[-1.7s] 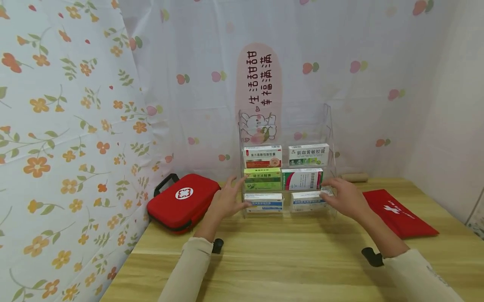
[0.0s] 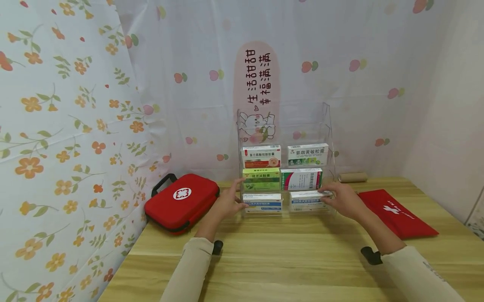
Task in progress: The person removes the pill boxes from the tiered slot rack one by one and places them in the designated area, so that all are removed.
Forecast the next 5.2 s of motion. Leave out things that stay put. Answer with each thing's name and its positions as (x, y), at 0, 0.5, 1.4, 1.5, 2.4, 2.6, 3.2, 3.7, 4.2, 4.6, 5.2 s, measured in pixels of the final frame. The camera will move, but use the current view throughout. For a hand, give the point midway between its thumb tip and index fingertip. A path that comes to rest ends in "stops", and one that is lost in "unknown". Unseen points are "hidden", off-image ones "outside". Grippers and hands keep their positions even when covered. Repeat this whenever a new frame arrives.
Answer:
blue and white pill box: (308, 200) (309, 196) (311, 190) (311, 191) (318, 210) (319, 214) (320, 225) stops
right hand: (324, 198) (325, 193) (328, 185) (328, 187) (333, 203) (334, 208) (333, 216) (332, 214) (331, 220) (332, 225) (334, 227)

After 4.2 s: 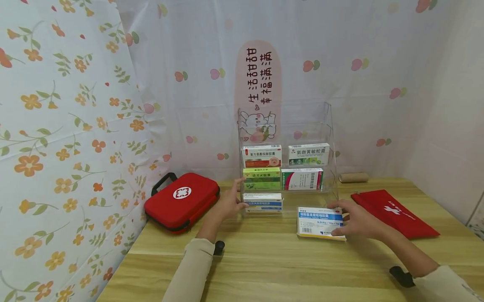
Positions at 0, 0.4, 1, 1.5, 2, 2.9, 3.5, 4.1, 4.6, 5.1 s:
right hand: (332, 220) (333, 225) (334, 227) (337, 229) (337, 230) (335, 229) (330, 219) (308, 210) (297, 203) (283, 200)

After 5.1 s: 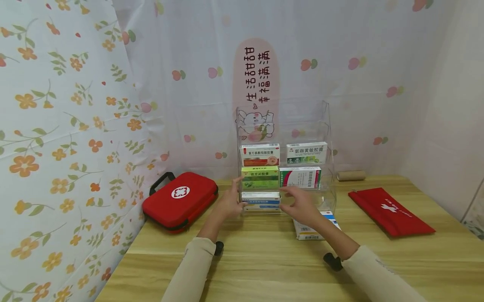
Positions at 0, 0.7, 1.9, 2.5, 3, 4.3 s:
blue and white pill box: (261, 200) (261, 200) (263, 197) (268, 189) (268, 195) (270, 223)
right hand: (281, 199) (276, 201) (279, 196) (285, 187) (286, 191) (286, 216)

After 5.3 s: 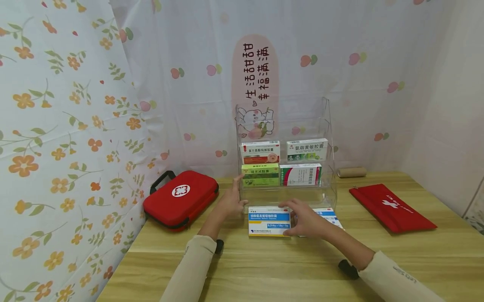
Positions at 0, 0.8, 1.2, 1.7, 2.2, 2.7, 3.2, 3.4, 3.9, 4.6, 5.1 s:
right hand: (282, 222) (283, 224) (284, 225) (284, 226) (284, 225) (285, 225) (284, 226) (284, 225) (298, 204) (313, 177) (312, 172)

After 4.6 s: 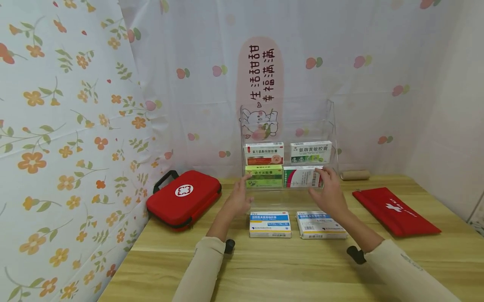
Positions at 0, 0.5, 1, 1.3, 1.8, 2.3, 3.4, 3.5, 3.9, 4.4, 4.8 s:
white, green and magenta pill box: (304, 177) (304, 177) (304, 177) (304, 176) (304, 171) (304, 164) (307, 170) (307, 172) (298, 189) (289, 216) (281, 246)
right hand: (316, 179) (316, 174) (317, 174) (318, 173) (320, 169) (322, 163) (324, 174) (324, 177) (319, 190) (308, 214) (296, 239)

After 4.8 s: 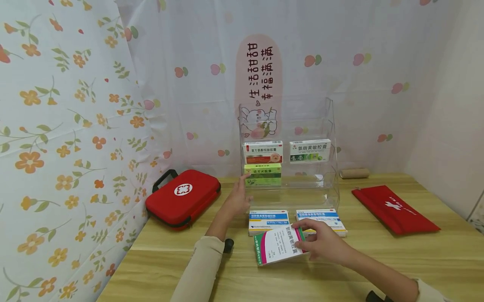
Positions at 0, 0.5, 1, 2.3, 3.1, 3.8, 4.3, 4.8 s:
right hand: (295, 238) (293, 244) (293, 252) (292, 252) (296, 219) (292, 188) (288, 179) (282, 174)

